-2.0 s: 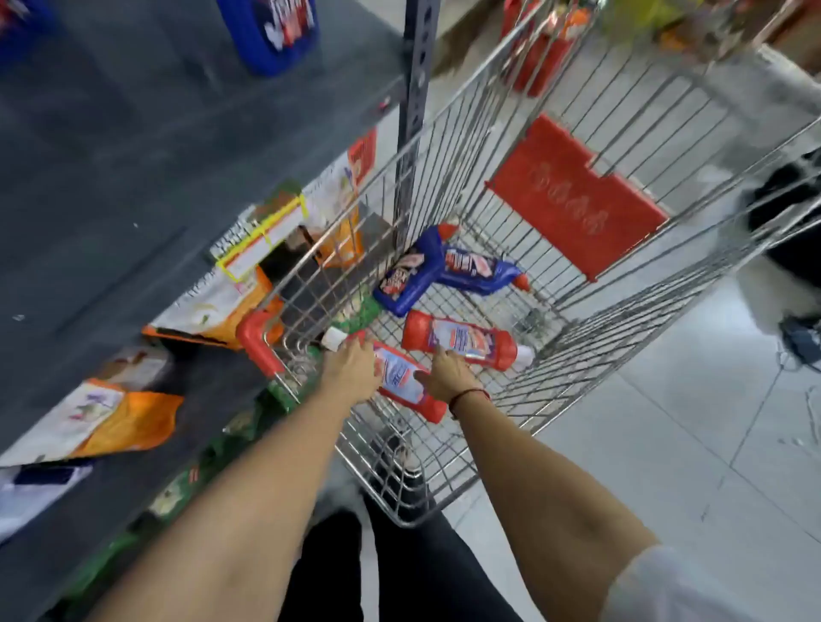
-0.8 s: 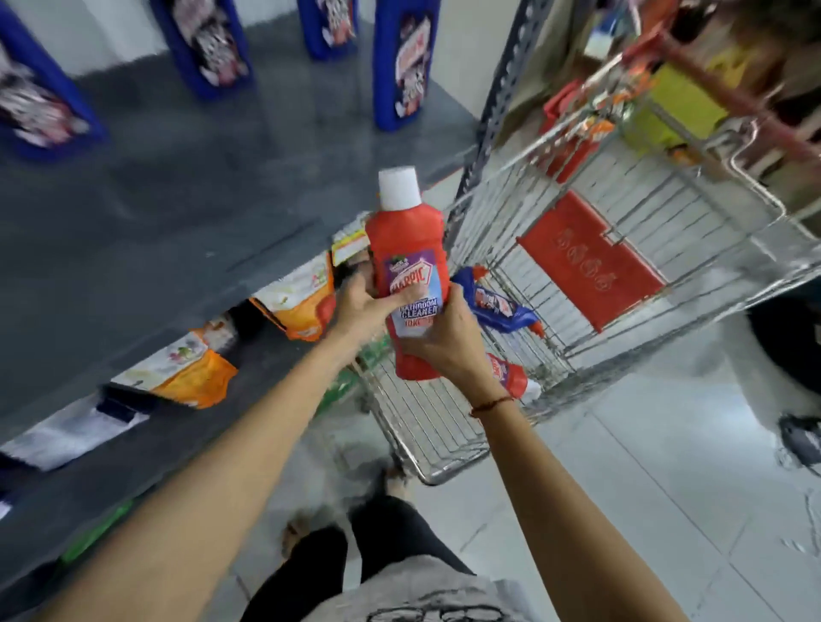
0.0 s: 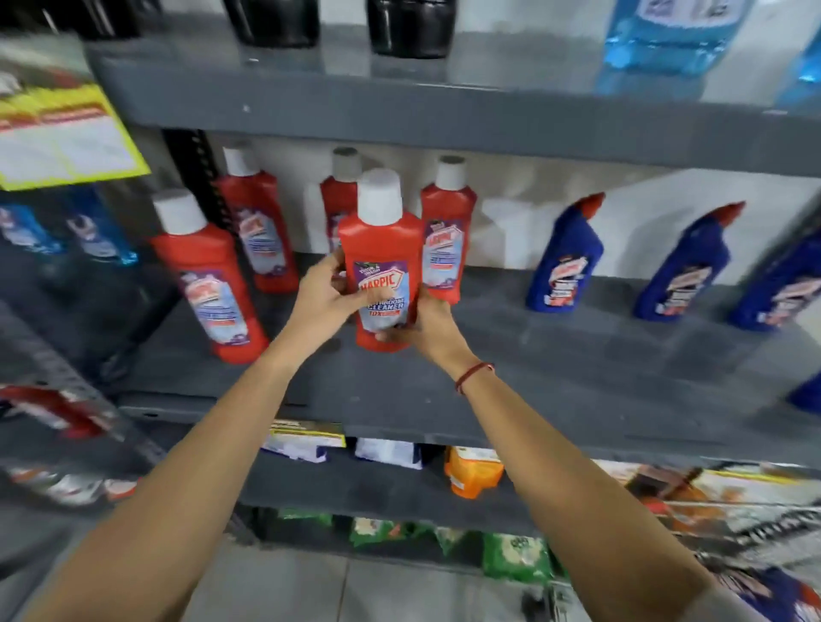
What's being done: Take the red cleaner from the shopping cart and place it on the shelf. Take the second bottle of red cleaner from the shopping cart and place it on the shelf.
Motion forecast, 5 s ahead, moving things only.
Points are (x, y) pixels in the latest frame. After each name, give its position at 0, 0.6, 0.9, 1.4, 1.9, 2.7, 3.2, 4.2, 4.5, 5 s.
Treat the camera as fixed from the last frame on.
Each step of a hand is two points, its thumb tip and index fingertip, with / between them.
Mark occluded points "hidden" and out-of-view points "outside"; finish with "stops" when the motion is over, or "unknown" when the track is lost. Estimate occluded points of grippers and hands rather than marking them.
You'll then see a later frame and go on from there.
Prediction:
red Harpic bathroom cleaner bottle: (381, 267) (327, 276) (332, 285) stops
red Harpic bathroom cleaner bottle: outside outside outside outside outside outside outside (419, 302) (426, 305) (426, 305)
left hand: (392, 295)/(375, 260) (334, 296)/(322, 266) (376, 343)/(361, 327) (754, 541)/(754, 520) outside outside outside/(792, 457) (419, 374)/(406, 340) (445, 376)/(414, 350) (766, 557)/(762, 533)
right hand: (376, 336)/(388, 301) (328, 338)/(351, 293) (430, 339)/(444, 320) (805, 567)/(813, 571) outside outside outside (409, 320)/(430, 289) (493, 328)/(514, 301) (812, 520)/outside

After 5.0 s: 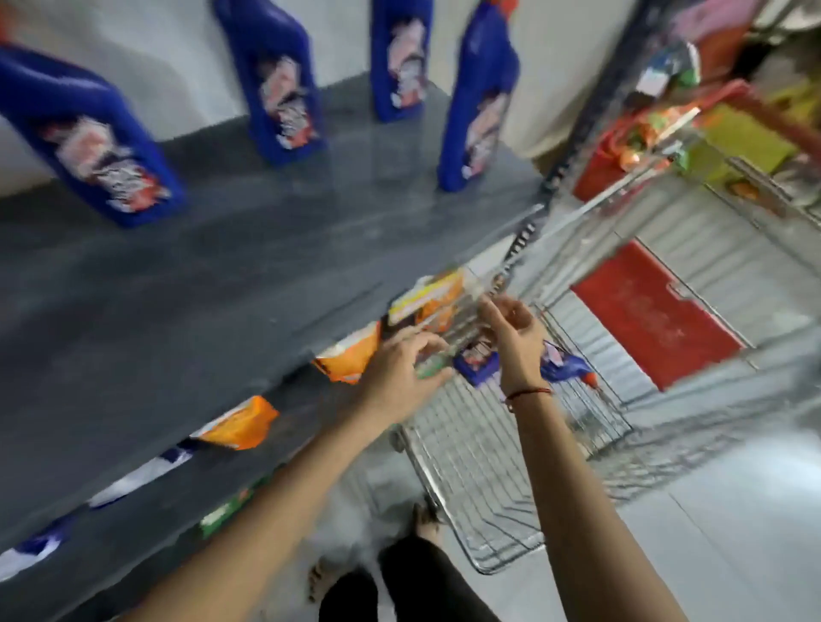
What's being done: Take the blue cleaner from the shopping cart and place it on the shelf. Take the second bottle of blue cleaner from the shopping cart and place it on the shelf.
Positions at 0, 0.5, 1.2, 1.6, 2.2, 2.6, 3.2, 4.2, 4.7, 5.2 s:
blue Harpic toilet cleaner bottle: (478, 358) (499, 346) (531, 322) (465, 189) (130, 232) (120, 265) stops
blue Harpic toilet cleaner bottle: (562, 365) (562, 365) (562, 365) (562, 365) (562, 365) (562, 365) (562, 365) (546, 366) (567, 300) (365, 147)
left hand: (448, 371)/(443, 349) (484, 377)/(477, 356) (518, 364)/(498, 333) (452, 287)/(416, 231) (167, 315)/(123, 290) (145, 339)/(41, 322) (515, 353)/(515, 324) (522, 397)/(511, 344) (539, 351)/(510, 284) (361, 241)/(331, 187)
right hand: (478, 305)/(484, 308) (501, 352)/(504, 364) (525, 334)/(526, 330) (456, 231)/(458, 212) (144, 286)/(139, 234) (197, 264)/(201, 209) (547, 339)/(549, 344) (538, 362)/(539, 378) (566, 304)/(566, 292) (369, 185)/(389, 124)

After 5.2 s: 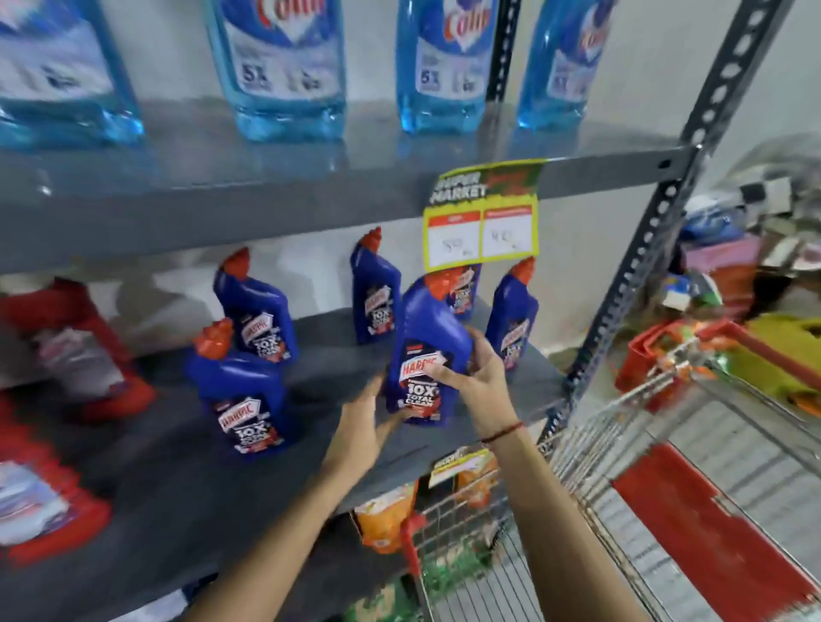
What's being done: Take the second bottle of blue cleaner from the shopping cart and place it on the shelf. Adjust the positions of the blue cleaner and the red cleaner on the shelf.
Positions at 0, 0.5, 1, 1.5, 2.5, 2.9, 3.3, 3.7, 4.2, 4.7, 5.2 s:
red Harpic bathroom cleaner bottle: (32, 498) (32, 498) (32, 498) (32, 498) (32, 498) (32, 498) (32, 498) (32, 498) (32, 498) outside (17, 461)
blue Harpic toilet cleaner bottle: (241, 395) (241, 395) (241, 395) (241, 395) (241, 395) (271, 389) (282, 387) (280, 388) stops
blue Harpic toilet cleaner bottle: (427, 350) (395, 341) (408, 349) (413, 351) (424, 354) stops
left hand: (414, 409)/(400, 369) (389, 388)/(372, 367) (406, 400)/(390, 380) (412, 405)/(396, 387) (238, 465)/(210, 454) (269, 454)/(256, 435) (278, 449)/(265, 435) (276, 449)/(261, 438) (170, 515)/(142, 486) (53, 554)/(32, 505) (56, 552)/(43, 511)
right hand: (426, 372)/(444, 336) (401, 363)/(407, 328) (423, 399)/(426, 369) (429, 404)/(431, 373) (329, 440)/(337, 412) (291, 448)/(304, 402) (307, 447)/(315, 404) (308, 446)/(314, 403) (269, 469)/(275, 454) (66, 540)/(85, 487) (79, 534)/(103, 488)

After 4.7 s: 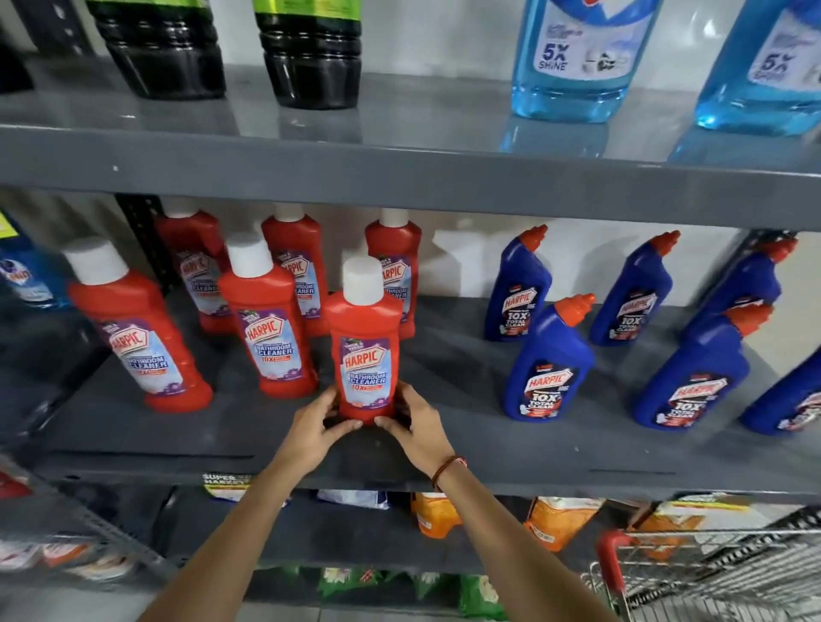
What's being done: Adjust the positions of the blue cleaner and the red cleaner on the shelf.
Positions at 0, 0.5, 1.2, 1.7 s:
red Harpic bathroom cleaner bottle: (269, 323) (269, 323) (275, 323) (258, 339)
red Harpic bathroom cleaner bottle: (364, 348) (379, 349) (388, 347) (388, 347)
left hand: (360, 423)/(349, 382) (364, 422)/(354, 389) (278, 393)/(267, 366) (263, 411)/(259, 388)
right hand: (375, 418)/(385, 384) (383, 417)/(398, 390) (292, 384)/(312, 357) (277, 406)/(296, 376)

